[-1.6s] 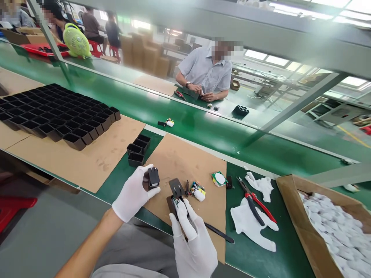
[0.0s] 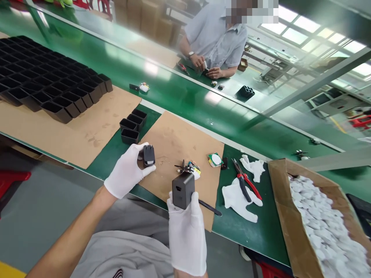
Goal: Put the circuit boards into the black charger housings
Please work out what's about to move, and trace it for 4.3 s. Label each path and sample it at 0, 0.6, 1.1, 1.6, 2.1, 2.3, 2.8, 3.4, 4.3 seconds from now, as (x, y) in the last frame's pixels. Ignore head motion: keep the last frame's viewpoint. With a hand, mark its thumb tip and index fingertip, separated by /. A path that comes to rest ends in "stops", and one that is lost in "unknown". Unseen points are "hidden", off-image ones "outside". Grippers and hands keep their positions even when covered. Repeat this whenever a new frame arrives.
black charger housing: (183, 190) (186, 195) (172, 186) (170, 201) (171, 190) (168, 184) (169, 183) stops
left hand: (151, 165)/(149, 147) (150, 165)/(148, 146) (160, 196)/(160, 177) (174, 219)/(175, 185) (173, 197)/(172, 168) (169, 186)/(169, 168) (170, 178)/(169, 172) (169, 178)/(169, 173) (165, 173)/(174, 172)
right hand: (195, 193)/(184, 182) (192, 197)/(183, 184) (172, 191)/(179, 183) (184, 186)/(178, 170) (181, 190)/(177, 181) (177, 191)/(171, 180) (175, 189)/(171, 178) (175, 188)/(170, 179) (173, 189)/(168, 181)

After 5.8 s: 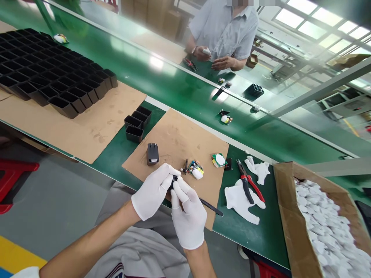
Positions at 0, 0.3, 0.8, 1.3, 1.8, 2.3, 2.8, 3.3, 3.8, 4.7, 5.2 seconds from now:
black charger housing: (174, 184) (177, 184) (170, 181) (168, 180) (183, 183) (172, 184) (175, 183) (191, 187) (179, 187) (175, 184) (175, 185)
left hand: (171, 173)/(178, 177) (171, 174)/(180, 177) (130, 169)/(141, 168) (127, 157)/(136, 155) (130, 159)/(138, 156) (131, 158)/(138, 156) (131, 158)/(138, 156) (134, 159)/(139, 158) (158, 187)/(158, 178) (171, 184)/(174, 174) (172, 183)/(177, 176)
right hand: (176, 190)/(173, 181) (173, 187)/(172, 177) (171, 186)/(170, 176) (173, 183)/(170, 178) (178, 186)/(177, 180) (171, 185)/(171, 178) (172, 184)/(174, 178) (197, 189)/(183, 175) (180, 188)/(184, 184) (175, 188)/(177, 178) (179, 189)/(175, 179)

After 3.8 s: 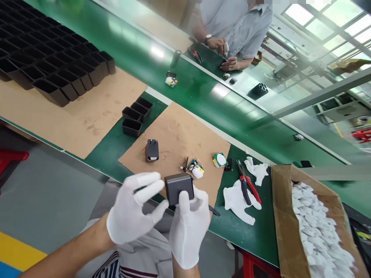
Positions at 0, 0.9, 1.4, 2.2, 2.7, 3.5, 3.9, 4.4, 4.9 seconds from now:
black charger housing: (179, 188) (176, 185) (175, 187) (171, 181) (170, 173) (201, 183) (212, 174) (217, 116) (209, 104)
left hand: (157, 189)/(159, 180) (170, 184)/(174, 175) (172, 183)/(178, 177) (159, 187)/(164, 171) (129, 150)/(126, 140) (136, 160)/(136, 153) (207, 170)/(217, 157) (212, 126)/(217, 113) (212, 109)/(209, 104)
right hand: (181, 190)/(185, 185) (175, 188)/(177, 179) (179, 190)/(176, 180) (174, 184)/(177, 175) (169, 180)/(170, 174) (203, 193)/(199, 174) (218, 169)/(218, 158) (228, 109)/(227, 111) (223, 105)/(224, 103)

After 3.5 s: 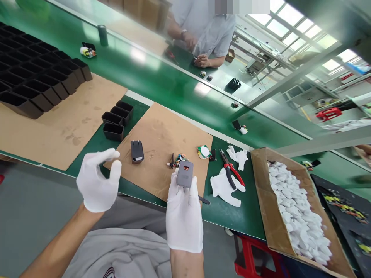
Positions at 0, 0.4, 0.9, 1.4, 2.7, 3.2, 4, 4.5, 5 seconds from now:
black charger housing: (185, 174) (191, 163) (195, 111) (189, 101) (142, 80) stops
black charger housing: (137, 151) (137, 151) (137, 151) (137, 151) (136, 155) (140, 163) (135, 177) (127, 185) (131, 185)
red and black pliers: (230, 170) (230, 170) hidden hidden (232, 167) (232, 165) (183, 205) (173, 193) (174, 195)
left hand: (121, 162)/(119, 155) (189, 160)/(195, 147) (192, 121)/(195, 108) (192, 105)/(189, 101) (143, 162)/(136, 151) (145, 169)/(138, 158) (134, 186)/(141, 171) (130, 187)/(137, 167) (127, 185)/(141, 167)
right hand: (189, 183)/(185, 166) (197, 158)/(198, 148) (204, 103)/(203, 105) (200, 101)/(201, 98) (232, 172)/(235, 180) (233, 169)/(232, 177) (193, 208)/(182, 200) (180, 197)/(185, 203) (180, 201)/(182, 202)

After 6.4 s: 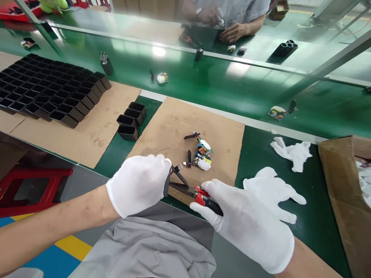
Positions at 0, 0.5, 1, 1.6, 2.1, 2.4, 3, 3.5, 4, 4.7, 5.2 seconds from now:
black charger housing: (165, 182) (155, 191) (135, 180) (147, 172) (150, 173) (151, 174) (152, 172) (152, 167) (156, 172) (194, 176) (185, 174)
green circuit board with plug cover: (203, 147) (203, 147) (203, 147) (203, 147) (203, 147) (203, 147) (203, 147) (203, 147) (219, 137) (202, 145) (221, 161)
green circuit board with plug cover: (170, 180) (159, 189) (179, 165) (173, 175) (174, 173) (175, 175) (176, 174) (176, 174) (176, 174) hidden hidden
red and black pliers: (199, 196) (192, 203) (225, 187) (203, 190) (204, 191) (204, 192) (271, 198) (263, 179) (256, 164) stops
left hand: (156, 170)/(159, 175) (144, 184)/(150, 187) (132, 173)/(126, 178) (161, 176)/(156, 162) (161, 177)/(159, 160) (162, 178)/(159, 161) (163, 177)/(159, 159) (163, 175)/(157, 152) (168, 179)/(166, 157) (208, 183)/(206, 157) (202, 192)/(202, 153)
right hand: (193, 198)/(210, 202) (181, 209)/(202, 210) (227, 188)/(239, 194) (200, 192)/(218, 204) (201, 191)/(219, 210) (201, 194)/(218, 216) (262, 195)/(273, 216) (219, 146)/(225, 150) (228, 126)/(205, 127) (197, 143)/(196, 139) (221, 181)/(218, 149)

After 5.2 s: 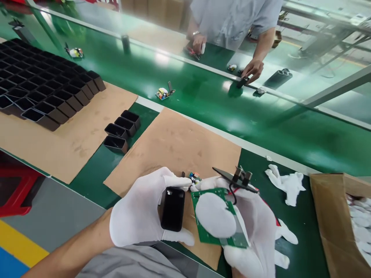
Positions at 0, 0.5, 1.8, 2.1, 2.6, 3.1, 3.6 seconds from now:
black charger housing: (173, 208) (170, 212) (169, 207) (169, 208) (175, 218) (161, 203) (157, 210)
green circuit board with plug cover: (219, 217) (187, 217) (177, 211) (175, 210) (177, 219) (163, 204) hidden
left hand: (191, 234)/(195, 186) (184, 223)/(194, 189) (173, 214)/(184, 189) (172, 216)/(179, 202) (192, 250)/(182, 207) (170, 205)/(170, 191) (158, 222)/(150, 183)
right hand: (218, 251)/(215, 194) (176, 255)/(189, 193) (168, 221)/(178, 202) (163, 224)/(175, 192) (180, 195)/(185, 197) (148, 229)/(159, 207) unknown

